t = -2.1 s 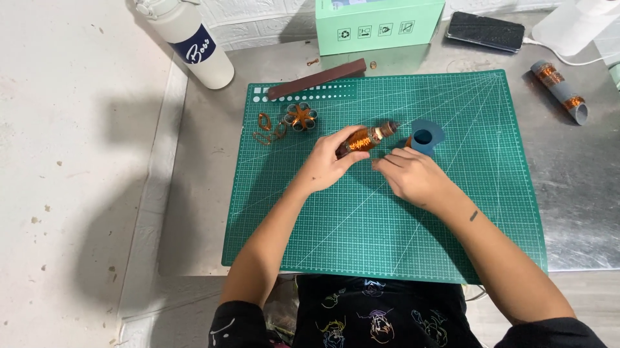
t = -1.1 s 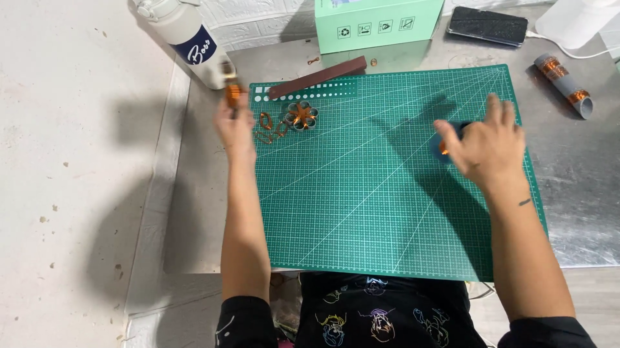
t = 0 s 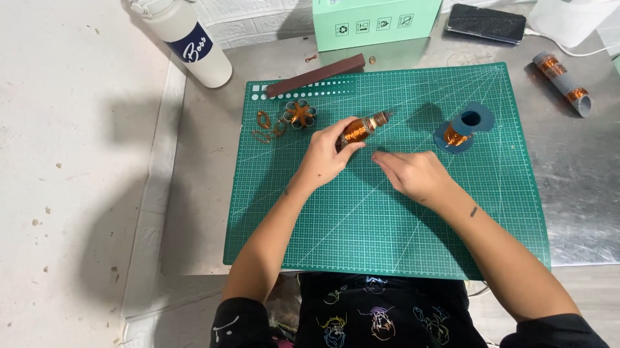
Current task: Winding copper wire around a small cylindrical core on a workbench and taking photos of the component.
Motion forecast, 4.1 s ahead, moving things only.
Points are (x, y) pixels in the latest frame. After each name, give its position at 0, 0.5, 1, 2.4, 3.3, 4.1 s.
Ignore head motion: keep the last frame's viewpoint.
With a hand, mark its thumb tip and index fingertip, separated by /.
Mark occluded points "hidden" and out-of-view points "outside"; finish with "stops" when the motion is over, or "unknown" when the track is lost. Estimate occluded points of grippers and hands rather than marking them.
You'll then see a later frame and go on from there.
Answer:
copper-wound cylindrical core: (359, 130) (387, 174) (359, 151) (378, 184) (371, 178) (351, 128)
blue spool of copper wire: (463, 128) (463, 128) (463, 128) (463, 128) (463, 128) (413, 151)
left hand: (361, 145)/(359, 119) (375, 187)/(379, 163) (350, 164)/(351, 145) (372, 195)/(372, 178) (365, 190)/(364, 173) (357, 147)/(359, 123)
right hand: (381, 163)/(375, 159) (398, 149)/(390, 156) (374, 178)/(367, 180) (388, 162)/(384, 170) (386, 170)/(380, 172) (407, 140)/(407, 112)

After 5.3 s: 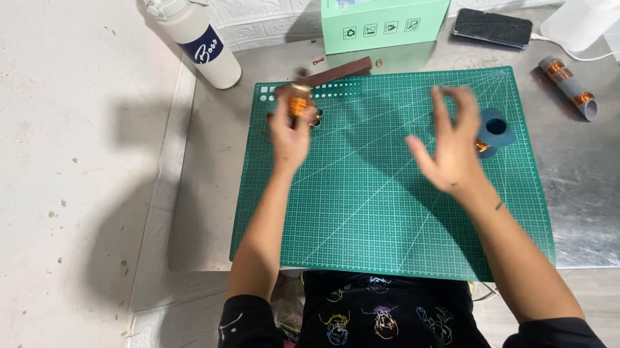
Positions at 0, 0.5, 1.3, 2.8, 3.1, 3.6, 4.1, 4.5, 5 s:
copper-wound cylindrical core: (299, 100) (371, 136) (372, 142) (372, 168) (378, 172) (377, 180) (368, 139) (370, 154) (371, 192)
left hand: (312, 107)/(304, 94) (373, 152)/(376, 130) (368, 158)/(361, 137) (365, 184)/(368, 165) (378, 183)/(375, 162) (369, 194)/(371, 176) (368, 156)/(373, 134) (365, 170)/(363, 151) (365, 205)/(371, 189)
right hand: (409, 134)/(425, 88) (388, 156)/(383, 153) (390, 170)/(382, 171) (386, 176)/(384, 185) (392, 169)/(393, 177) (400, 157)/(391, 157) (388, 163)/(382, 168) (384, 166)/(385, 167) (381, 178)/(382, 177)

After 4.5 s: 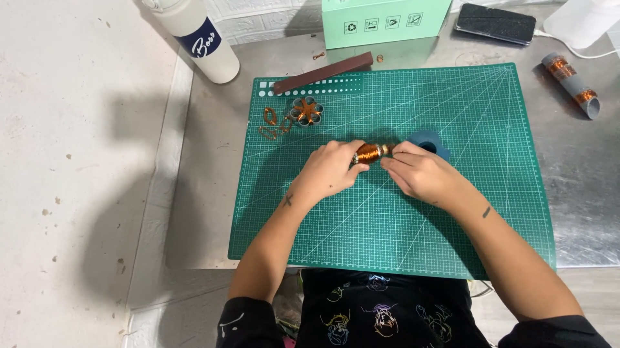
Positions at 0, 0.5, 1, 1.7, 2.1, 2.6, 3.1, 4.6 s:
copper-wound cylindrical core: (370, 153) (371, 191) (371, 159) (334, 109) (247, 87) (201, 91) (371, 129) (377, 140)
blue spool of copper wire: (427, 146) (427, 146) (427, 146) (392, 152) (430, 140) (474, 133) (439, 134) (439, 134)
left hand: (365, 168)/(363, 150) (365, 204)/(371, 188) (370, 178)/(386, 148) (341, 121)/(341, 105) (257, 89)/(253, 77) (215, 92)/(212, 85) (376, 145)/(374, 119) (371, 151)/(379, 127)
right hand: (384, 165)/(386, 166) (381, 176)/(382, 176) (386, 165)/(387, 163) (382, 167)/(399, 153) (415, 135)/(434, 140) (457, 121)/(490, 137) (380, 162)/(385, 127) (390, 169)/(378, 168)

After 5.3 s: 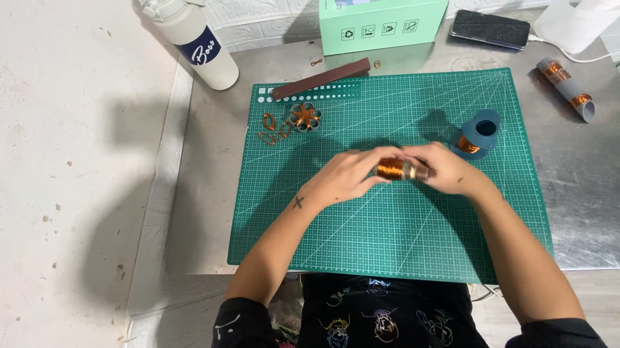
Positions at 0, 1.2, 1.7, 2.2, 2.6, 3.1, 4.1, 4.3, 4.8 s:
copper-wound cylindrical core: (393, 169) (373, 149) (384, 171) (358, 137) (379, 187) (372, 149) (305, 104) (233, 97) (301, 103)
blue spool of copper wire: (476, 135) (476, 135) (476, 135) (476, 135) (476, 135) (476, 135) (442, 148) (468, 143) (480, 136)
left hand: (385, 179)/(398, 154) (362, 160)/(371, 140) (378, 183)/(396, 154) (356, 150)/(356, 124) (370, 201)/(385, 180) (374, 167)/(380, 139) (316, 110)/(307, 96) (242, 98)/(235, 91) (311, 112)/(299, 90)
right hand: (399, 163)/(399, 175) (390, 168)/(395, 176) (395, 170)/(398, 164) (385, 165)/(387, 167) (391, 160)/(389, 164) (391, 158)/(387, 160) (423, 141)/(442, 173) (452, 125)/(474, 163) (452, 110)/(477, 83)

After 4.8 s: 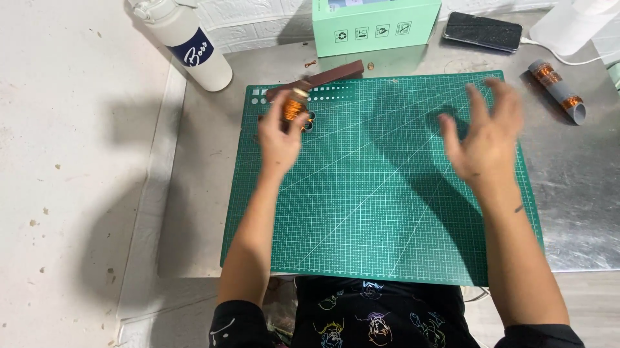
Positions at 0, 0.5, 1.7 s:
copper-wound cylindrical core: (294, 105) (366, 143) (371, 155)
blue spool of copper wire: (474, 138) (486, 130) (486, 130)
left hand: (305, 114)/(292, 92) (368, 158)/(366, 130) (358, 155)/(360, 149)
right hand: (444, 113)/(469, 86) (387, 162)/(379, 148) (386, 180)/(381, 176)

